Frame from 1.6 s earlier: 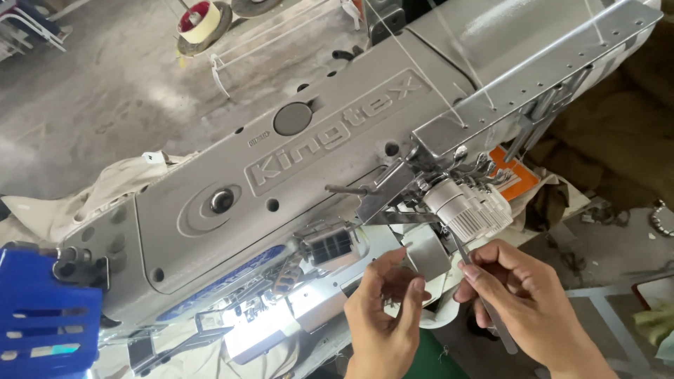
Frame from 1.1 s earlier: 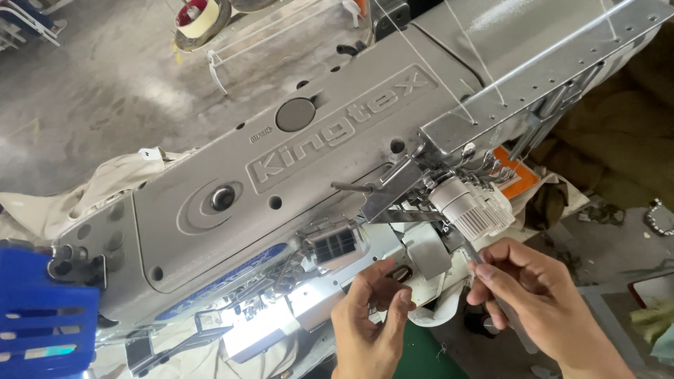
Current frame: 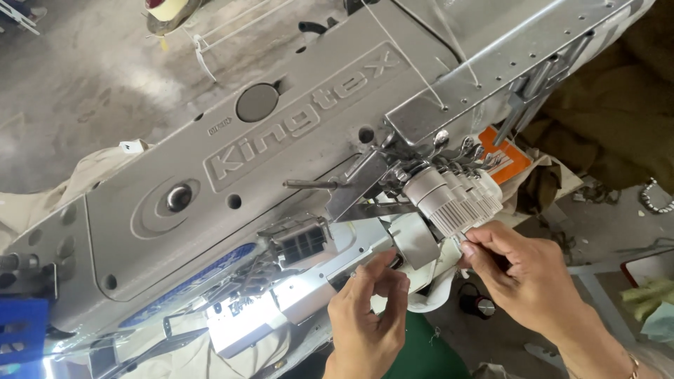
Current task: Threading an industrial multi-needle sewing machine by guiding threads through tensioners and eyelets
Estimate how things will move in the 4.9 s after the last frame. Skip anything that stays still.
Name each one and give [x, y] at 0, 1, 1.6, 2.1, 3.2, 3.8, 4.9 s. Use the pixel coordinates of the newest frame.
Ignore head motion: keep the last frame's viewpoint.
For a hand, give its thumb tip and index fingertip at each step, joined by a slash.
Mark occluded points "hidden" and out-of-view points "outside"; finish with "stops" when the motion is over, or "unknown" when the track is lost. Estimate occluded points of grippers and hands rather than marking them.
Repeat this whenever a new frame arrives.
metal tweezers: [470, 244] [486, 251] [469, 260] [468, 259] [499, 243] stops
left hand: [400, 282]/[393, 255] [433, 240]/[433, 248] [429, 246]/[428, 252] [429, 246]/[427, 250] [401, 296]/[384, 277] [401, 296]/[388, 273] [433, 268]/[389, 228]
right hand: [465, 253]/[468, 254] [497, 269]/[492, 267] [472, 270]/[473, 277] [476, 270]/[474, 273] [484, 239]/[484, 234] [488, 236]/[486, 231] [486, 246]/[485, 235]

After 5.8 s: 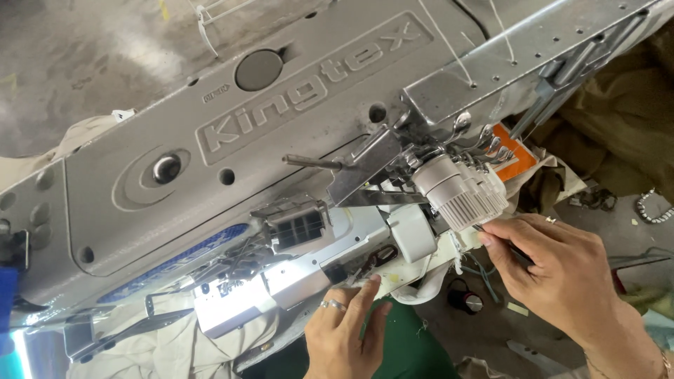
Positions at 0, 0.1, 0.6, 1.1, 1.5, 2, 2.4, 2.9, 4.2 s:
metal tweezers: [504, 243] [504, 243] [499, 242] [501, 241] [497, 237] [495, 241] [504, 232] [494, 233] [508, 243]
right hand: [487, 234]/[486, 228] [486, 235]/[485, 230] [478, 235]/[478, 232] [482, 241]/[486, 229] [478, 237]/[482, 231] [487, 249]/[485, 241] [492, 243]/[485, 232] [479, 240]/[477, 235] [477, 232]/[482, 234]

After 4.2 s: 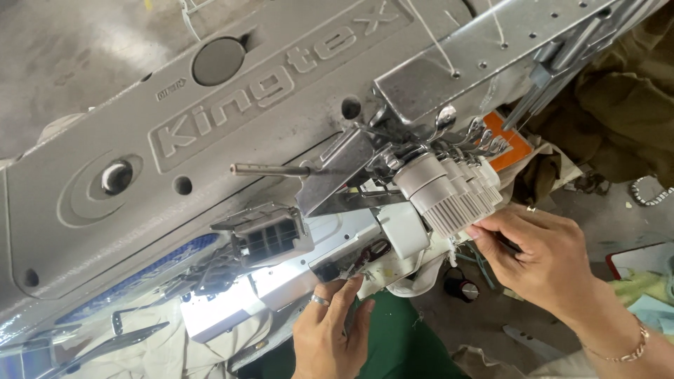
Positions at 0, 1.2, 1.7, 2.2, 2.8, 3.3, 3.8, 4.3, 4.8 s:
metal tweezers: [501, 239] [500, 237] [499, 236] [497, 239] [499, 235] [499, 236] [495, 238] [477, 230] [489, 234]

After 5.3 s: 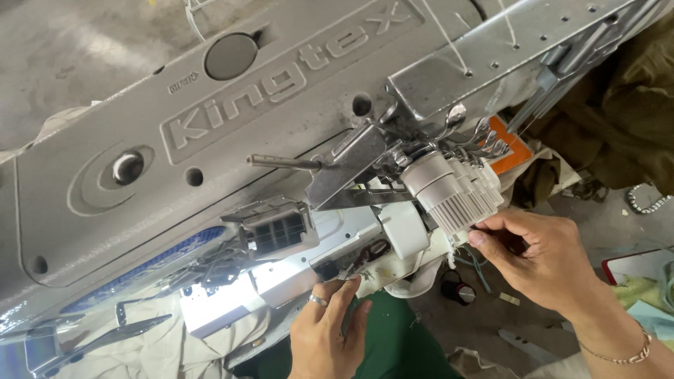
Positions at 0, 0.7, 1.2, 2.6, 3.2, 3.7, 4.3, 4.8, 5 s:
left hand: [364, 300]/[358, 280] [365, 299]/[360, 281] [364, 298]/[359, 279] [317, 300]/[305, 265] stops
right hand: [474, 238]/[474, 234] [470, 239]/[467, 238] [474, 233]/[470, 242] [480, 223]/[531, 219] [486, 223]/[530, 227] [494, 211]/[504, 215] [486, 207]/[498, 219] [493, 208]/[519, 223] [494, 204]/[522, 224]

